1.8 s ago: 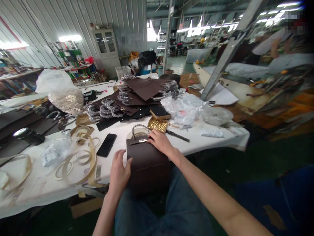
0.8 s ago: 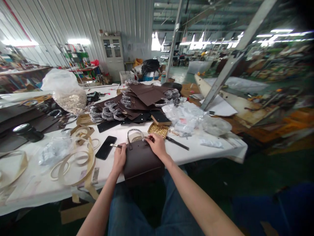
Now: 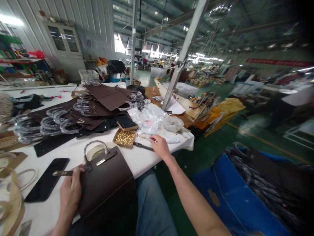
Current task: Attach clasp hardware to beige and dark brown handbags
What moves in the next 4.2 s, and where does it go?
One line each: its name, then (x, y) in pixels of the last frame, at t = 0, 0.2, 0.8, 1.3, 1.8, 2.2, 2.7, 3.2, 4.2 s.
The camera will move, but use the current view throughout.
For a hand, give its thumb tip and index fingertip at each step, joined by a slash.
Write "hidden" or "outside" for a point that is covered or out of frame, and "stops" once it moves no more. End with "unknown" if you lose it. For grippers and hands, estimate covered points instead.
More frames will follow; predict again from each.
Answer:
dark brown handbag panel with beige lining: (105, 182) (105, 183) (108, 181) (104, 200) (102, 205) (103, 203) (104, 201) (106, 199) (106, 196)
small gold clasp: hidden hidden (146, 137) (94, 179) (92, 178) (96, 176) (96, 178) (98, 170) (99, 167)
left hand: (78, 169)/(83, 171) (78, 169)/(83, 172) (84, 169)/(79, 165) (87, 182)/(91, 163) (97, 180)/(98, 171) (97, 177)/(99, 172) (97, 177)/(98, 172) (100, 172)/(100, 169) (101, 168)/(101, 166)
right hand: (150, 141)/(148, 139) (157, 140)/(155, 140) (146, 140)/(144, 137) (96, 184)/(95, 176) (96, 177)/(96, 175) (99, 177)/(97, 175) (101, 175)/(95, 176) (102, 169)/(98, 172) (104, 165)/(101, 168)

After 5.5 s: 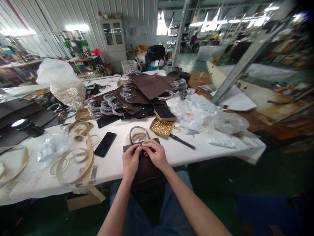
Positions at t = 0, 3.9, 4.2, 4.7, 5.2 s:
dark brown handbag panel with beige lining: (145, 170) (160, 175) (147, 172) (147, 172) (150, 177)
small gold clasp: (141, 147) (151, 146) (142, 148) (142, 149) (143, 150)
left hand: (140, 147)/(141, 146) (172, 135)/(168, 131) (140, 149)/(143, 147) (140, 149)/(143, 148) (142, 151)/(143, 149)
right hand: (145, 147)/(143, 148) (171, 138)/(169, 135) (144, 149)/(144, 146) (143, 150)/(142, 148) (143, 152)/(143, 149)

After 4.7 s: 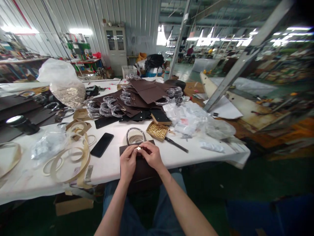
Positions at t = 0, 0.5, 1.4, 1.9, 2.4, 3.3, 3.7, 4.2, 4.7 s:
dark brown handbag panel with beige lining: (142, 170) (144, 175) (141, 174) (137, 172) (134, 176) (138, 169) stops
small gold clasp: (138, 149) (139, 150) (142, 148) (138, 163) (135, 163) (144, 145) (143, 153) (141, 153) (139, 154)
left hand: (136, 149)/(140, 148) (138, 151)/(139, 149) (133, 154)/(130, 144) (129, 152)/(126, 153) (127, 153)/(123, 152) (131, 154)/(128, 152) (132, 156)/(130, 153) stops
right hand: (139, 150)/(139, 148) (139, 151)/(139, 149) (144, 147)/(144, 147) (139, 166)/(138, 164) (136, 166)/(134, 163) (143, 147)/(143, 144) (143, 153)/(141, 151) (142, 154)/(139, 156) (141, 156)/(137, 158)

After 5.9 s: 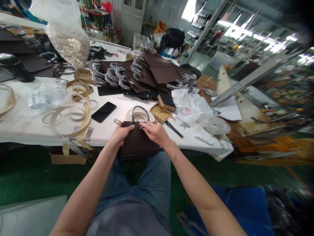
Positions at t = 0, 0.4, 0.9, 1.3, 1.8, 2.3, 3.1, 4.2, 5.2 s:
dark brown handbag panel with beige lining: (139, 142) (139, 142) (138, 143) (138, 144) (143, 147) (143, 151) (147, 166) (143, 155) (167, 188)
small gold clasp: (142, 127) (142, 128) (141, 128) (141, 129) (145, 135) hidden hidden hidden hidden
left hand: (137, 126)/(133, 125) (137, 127)/(133, 126) (136, 127)/(133, 126) (139, 127)/(135, 127) (140, 135)/(136, 133) (142, 151)/(142, 142) (140, 155)/(138, 156) (132, 146)/(132, 149) (165, 182)/(167, 177)
right hand: (145, 129)/(140, 125) (144, 130)/(142, 131) (142, 130)/(144, 134) (146, 133)/(144, 134) (147, 134)/(148, 127) (149, 138)/(151, 139) (156, 160)/(152, 158) (157, 151)/(153, 154) (170, 184)/(174, 169)

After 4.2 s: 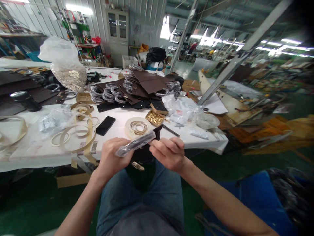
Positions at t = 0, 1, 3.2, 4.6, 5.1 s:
dark brown handbag panel with beige lining: (142, 151) (164, 173) (143, 141) (143, 139) (140, 141)
left hand: (133, 145)/(133, 148) (159, 164)/(162, 163) (135, 125)/(133, 126) stops
right hand: (152, 146)/(150, 148) (168, 173)/(169, 159) (154, 126)/(159, 122) unknown

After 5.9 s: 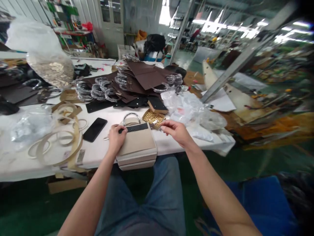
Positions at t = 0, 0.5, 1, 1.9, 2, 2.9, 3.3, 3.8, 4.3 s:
dark brown handbag panel with beige lining: (137, 144) (135, 146) (135, 146) (134, 146) (134, 146) (132, 151) (133, 150) (134, 149) (134, 148)
small silver backing plate: (161, 127) (131, 129) (131, 129) (132, 131) (132, 131) (129, 133) (131, 135) stops
long dark metal tool: (170, 133) (170, 133) (170, 133) (170, 133) (170, 133) (170, 133) (170, 133) (164, 128) (149, 127)
left hand: (125, 130)/(126, 129) (124, 130)/(126, 128) (125, 130)/(129, 125) (129, 131)/(128, 126) (129, 131)/(128, 126) (128, 134)/(125, 131) (128, 136)/(126, 132) stops
right hand: (162, 128)/(160, 125) (134, 128)/(133, 128) (136, 129)/(133, 129) (136, 130)/(132, 129) (135, 130)/(132, 130) (133, 132)/(130, 130) (133, 136)/(130, 134) (160, 130)/(161, 128) (147, 111)/(146, 121)

